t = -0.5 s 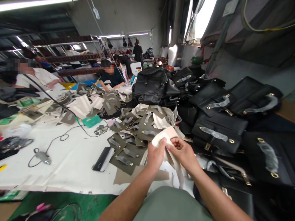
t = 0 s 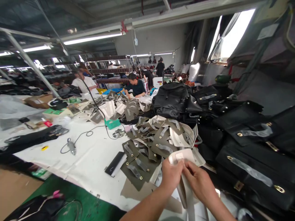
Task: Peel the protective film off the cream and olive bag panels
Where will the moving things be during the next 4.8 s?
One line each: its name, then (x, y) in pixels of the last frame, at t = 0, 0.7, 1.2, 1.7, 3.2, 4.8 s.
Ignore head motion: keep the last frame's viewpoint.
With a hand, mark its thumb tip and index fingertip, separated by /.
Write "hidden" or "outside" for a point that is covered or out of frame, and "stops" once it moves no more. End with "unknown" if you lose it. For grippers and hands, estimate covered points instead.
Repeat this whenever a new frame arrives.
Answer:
cream and olive bag panel: (183, 167) (177, 167) (183, 159) (176, 147) (193, 156) hidden
long cream tape strip with tan backing: (189, 198) (190, 184) (193, 183) (208, 211) (206, 220) hidden
left hand: (183, 161)/(182, 159) (179, 156)/(176, 150) (183, 168)/(184, 167) (177, 158)/(179, 161) (196, 176)/(194, 171) unknown
right hand: (183, 167)/(184, 174) (186, 163)/(185, 168) (193, 155)/(192, 162) (193, 172)/(199, 185) (196, 190)/(205, 204) unknown

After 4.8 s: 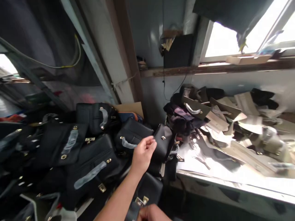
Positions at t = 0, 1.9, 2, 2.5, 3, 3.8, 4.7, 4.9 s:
left hand: (156, 143)/(153, 137) outside outside unknown

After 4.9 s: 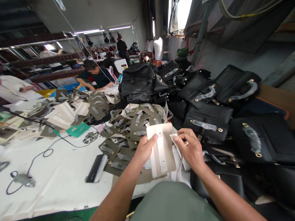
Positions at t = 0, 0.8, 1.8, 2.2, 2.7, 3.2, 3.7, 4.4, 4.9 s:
cream and olive bag panel: (162, 149) (162, 153) (177, 155) (263, 182) hidden hidden hidden hidden hidden
cream and olive bag panel: (138, 132) (138, 132) (138, 132) (138, 132) (138, 132) (138, 132) (138, 132) (138, 132) (149, 146)
long cream tape strip with tan backing: (177, 150) (176, 164) (179, 167) (268, 192) outside (196, 158) (163, 154) (157, 142) (155, 139)
left hand: (158, 136)/(161, 134) (163, 141)/(160, 138) (177, 135)/(176, 135) (221, 150)/(208, 139) unknown
right hand: (174, 138)/(177, 144) (164, 142)/(168, 148) (184, 154)/(185, 163) (290, 177)/(279, 185) outside (196, 147)/(196, 152) (163, 140)/(165, 145) (158, 136)/(160, 142) (155, 136)/(158, 142)

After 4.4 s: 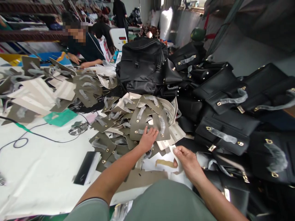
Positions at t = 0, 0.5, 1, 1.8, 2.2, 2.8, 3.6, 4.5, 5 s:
cream and olive bag panel: (143, 131) (159, 158) (177, 182) (181, 179) (190, 175) (174, 149) (167, 146) (175, 143) outside
long cream tape strip with tan backing: (172, 157) (175, 158) (191, 181) (217, 201) (210, 196) (205, 192) (186, 181) (195, 183) outside
left hand: (154, 139)/(159, 133) (159, 144)/(160, 142) (189, 172)/(182, 159) (182, 158)/(174, 149) (195, 180)/(182, 158) (187, 181)/(181, 164) (185, 184)/(178, 169) (186, 173)/(179, 156) unknown
right hand: (175, 149)/(175, 155) (178, 155)/(178, 161) (186, 164)/(188, 171) (211, 197)/(205, 197) (211, 178)/(204, 174) (209, 196)/(210, 202) (178, 186)/(181, 189) (194, 166)/(189, 169) outside

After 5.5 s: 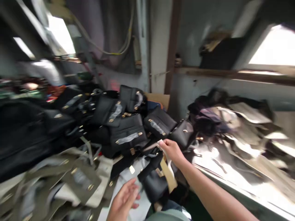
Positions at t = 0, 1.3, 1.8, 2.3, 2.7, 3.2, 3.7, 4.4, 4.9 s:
cream and olive bag panel: hidden (20, 214) outside outside outside outside outside outside outside
long cream tape strip with tan backing: (168, 166) (68, 215) outside outside outside outside outside outside outside
left hand: (136, 190)/(135, 181) outside outside outside unknown
right hand: (160, 139)/(163, 147) (57, 216)/outside unknown

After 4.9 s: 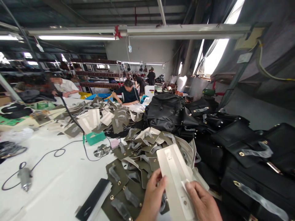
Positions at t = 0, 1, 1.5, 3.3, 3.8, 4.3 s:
cream and olive bag panel: (177, 181) (185, 175) (176, 171) (178, 193) hidden hidden
long cream tape strip with tan backing: (187, 190) outside (198, 214) hidden hidden hidden
left hand: (168, 178)/(167, 172) (208, 218)/(202, 207) (192, 200)/(187, 192) outside/(181, 215) unknown
right hand: (185, 186)/(187, 199) (203, 213)/outside (191, 213)/outside unknown

